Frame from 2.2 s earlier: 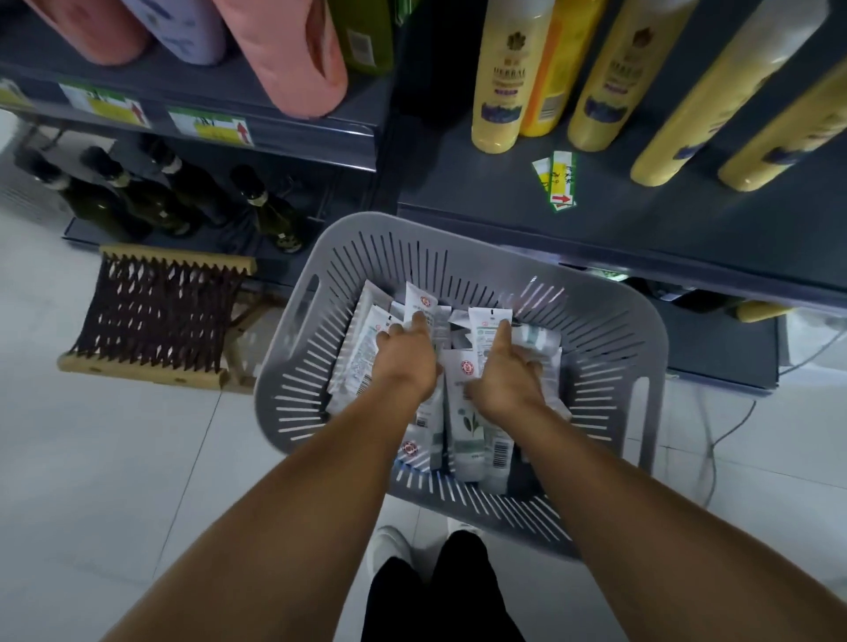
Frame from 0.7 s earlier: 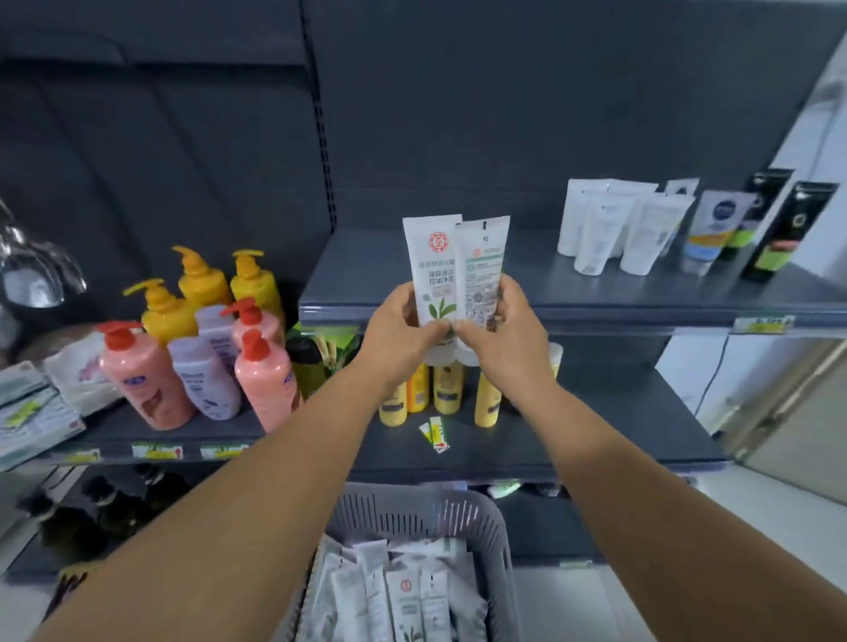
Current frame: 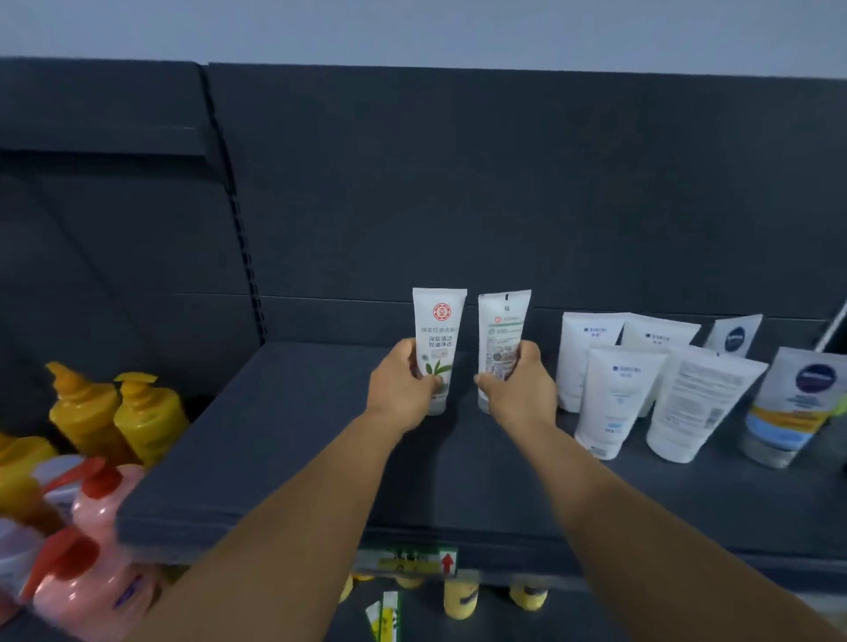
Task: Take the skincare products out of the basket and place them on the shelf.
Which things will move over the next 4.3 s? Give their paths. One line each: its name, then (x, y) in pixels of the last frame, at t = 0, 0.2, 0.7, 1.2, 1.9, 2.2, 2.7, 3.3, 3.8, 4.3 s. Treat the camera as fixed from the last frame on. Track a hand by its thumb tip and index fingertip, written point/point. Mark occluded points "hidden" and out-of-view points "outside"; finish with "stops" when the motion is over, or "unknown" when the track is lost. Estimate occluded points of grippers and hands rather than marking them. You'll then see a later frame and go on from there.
white tube with green leaf print: (438, 347) (452, 325) (435, 314) stops
white tube with green leaf print: (500, 342) (505, 317) (495, 312) stops
white tube with green leaf print: outside outside outside outside outside outside outside outside outside (379, 415)
white tube with green leaf print: outside outside outside outside outside outside outside outside outside (467, 409)
left hand: (440, 378)/(432, 348) (449, 360)/(444, 331) (443, 365)/(418, 315) (289, 596)/(283, 493) outside outside outside outside outside (367, 342)/(387, 331)
right hand: (481, 373)/(507, 353) (486, 355)/(506, 339) (471, 361)/(524, 344) (317, 597)/(378, 500) outside outside outside outside outside (481, 332)/(465, 325)

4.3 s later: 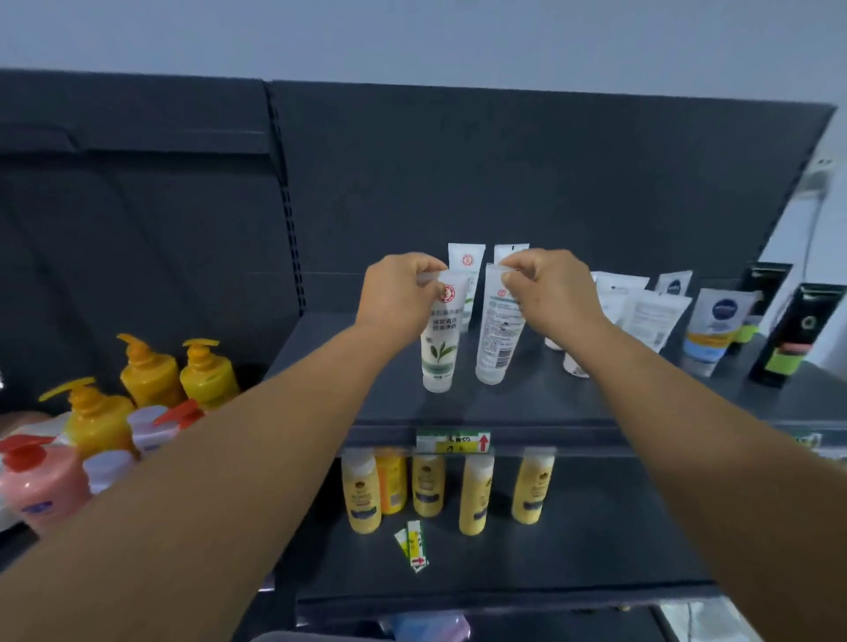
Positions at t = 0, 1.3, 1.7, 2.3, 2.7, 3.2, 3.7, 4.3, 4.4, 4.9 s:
white tube with green leaf print: (442, 331) (462, 291) stops
white tube with green leaf print: (499, 326) (508, 288) stops
white tube with green leaf print: hidden hidden outside outside outside outside outside outside outside (315, 599)
white tube with green leaf print: outside outside outside outside outside outside outside outside outside (383, 589)
left hand: (435, 280)/(447, 274) (429, 344)/(414, 293) (349, 524)/(337, 446) outside outside outside outside outside outside (317, 522)/(316, 526)
right hand: (510, 270)/(497, 269) (450, 341)/(463, 298) (374, 524)/(400, 450) outside/(381, 621) outside outside outside outside outside (393, 506)/(395, 488)

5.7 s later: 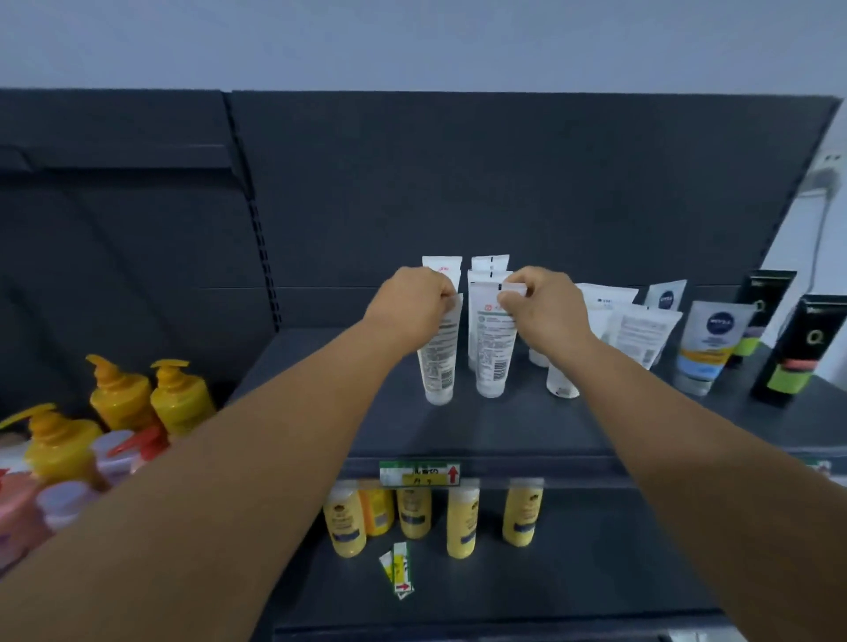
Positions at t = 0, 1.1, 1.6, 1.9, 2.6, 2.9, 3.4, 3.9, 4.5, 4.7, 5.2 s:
white tube with green leaf print: (439, 351) (439, 316) stops
white tube with green leaf print: hidden hidden hidden hidden outside outside outside outside (383, 457) (415, 394) (442, 366)
white tube with green leaf print: outside outside outside outside outside outside outside outside (418, 526) (472, 424) (503, 369)
left hand: (446, 294)/(448, 312) (336, 459)/(331, 377) outside/(241, 634) outside outside outside outside outside (366, 523)/(372, 463) (405, 430)/(404, 392) (437, 385)/(440, 359)
right hand: (505, 291)/(500, 289) (365, 462)/(390, 380) outside/(308, 620) outside outside outside outside outside (434, 443)/(446, 448) (494, 346)/(494, 366) (509, 308)/(508, 330)

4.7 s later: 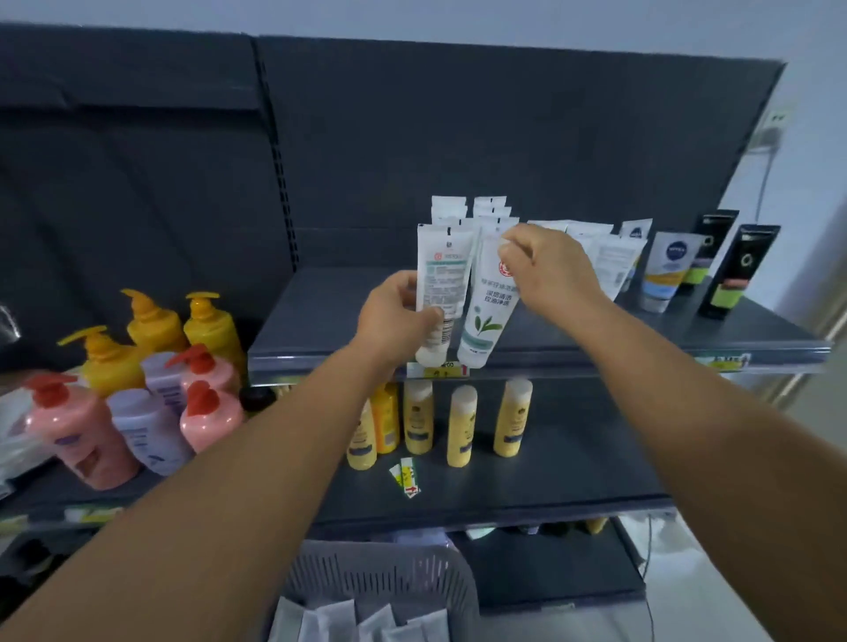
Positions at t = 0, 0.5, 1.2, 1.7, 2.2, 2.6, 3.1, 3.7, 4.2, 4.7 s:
white tube with green leaf print: (441, 291) (457, 279) (446, 296) stops
white tube with green leaf print: (491, 300) (508, 277) (488, 306) stops
white Floral tube: outside outside outside outside outside outside outside outside (210, 508) (239, 289)
white Floral tube: outside outside outside outside outside outside outside outside (281, 491) (298, 276)
left hand: (438, 311)/(436, 283) (453, 294)/(455, 273) (423, 311)/(396, 260) (324, 475)/(309, 399) (317, 633)/(316, 555) outside/(323, 608) outside/(326, 629) (295, 607)/(290, 618) (243, 424)/(253, 434) (255, 222)/(267, 231)
right hand: (509, 241)/(506, 260) (513, 228)/(511, 247) (465, 263)/(474, 214) (358, 468)/(383, 396) (360, 617)/(378, 540) outside/(352, 602) outside (347, 604)/(346, 623) (304, 409)/(307, 422) (321, 213)/(333, 233)

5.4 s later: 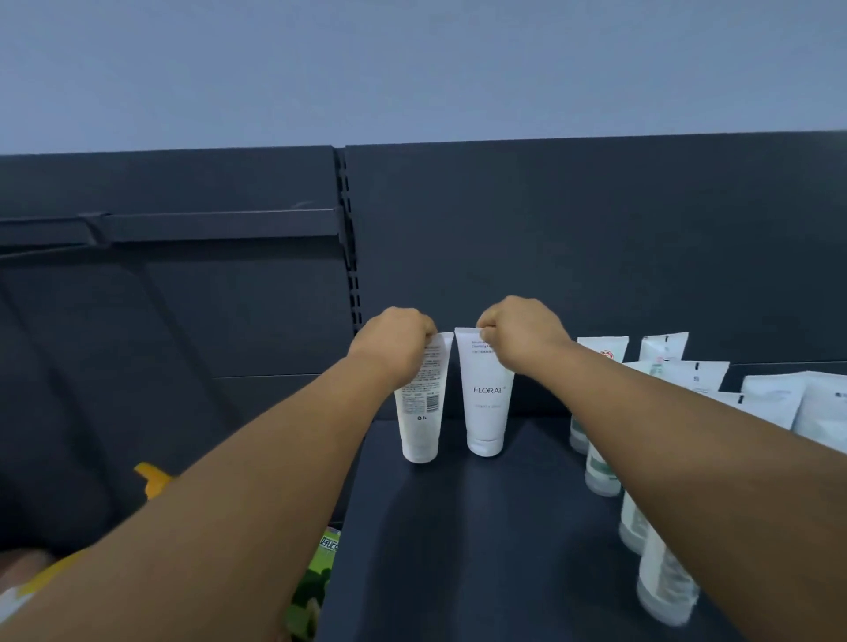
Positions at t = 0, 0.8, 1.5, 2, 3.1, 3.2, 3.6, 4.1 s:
white Floral tube: (422, 397) (425, 364) stops
white Floral tube: (486, 392) (486, 374) stops
left hand: (405, 333)/(427, 340) (403, 442)/(387, 373) outside outside outside outside outside outside
right hand: (509, 336)/(507, 341) (435, 419)/(460, 341) outside outside outside outside outside outside

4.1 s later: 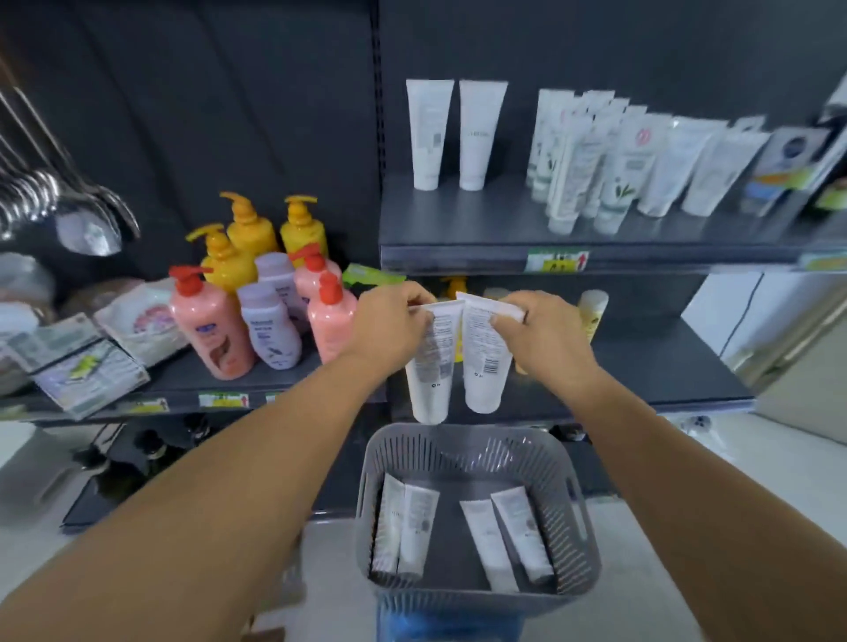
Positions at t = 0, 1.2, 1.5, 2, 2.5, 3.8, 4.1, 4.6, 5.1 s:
white Floral tube: (431, 363) (436, 145) (434, 151) (433, 140) stops
white Floral tube: (487, 353) (485, 138) (476, 148) (478, 141) stops
white Floral tube: (488, 544) (488, 544) (488, 544) (488, 544) (488, 544) (488, 544) (491, 527) (483, 539) (464, 467)
white Floral tube: (524, 533) (524, 533) (524, 533) (524, 533) (524, 533) (524, 533) (513, 506) (488, 524) (498, 473)
left hand: (423, 309)/(434, 306) (429, 80)/(439, 91) (419, 91)/(438, 94) (428, 110)/(426, 68) (420, 257)/(408, 199) (465, 523)/(458, 484) (491, 535)/(471, 494) (475, 541)/(456, 511) (457, 450)/(464, 447)
right hand: (497, 312)/(495, 314) (507, 94)/(499, 90) (499, 111)/(490, 96) (471, 104)/(479, 61) (447, 261)/(464, 209) (490, 517)/(507, 479) (508, 531)/(506, 490) (485, 527)/(492, 516) (503, 464)/(506, 456)

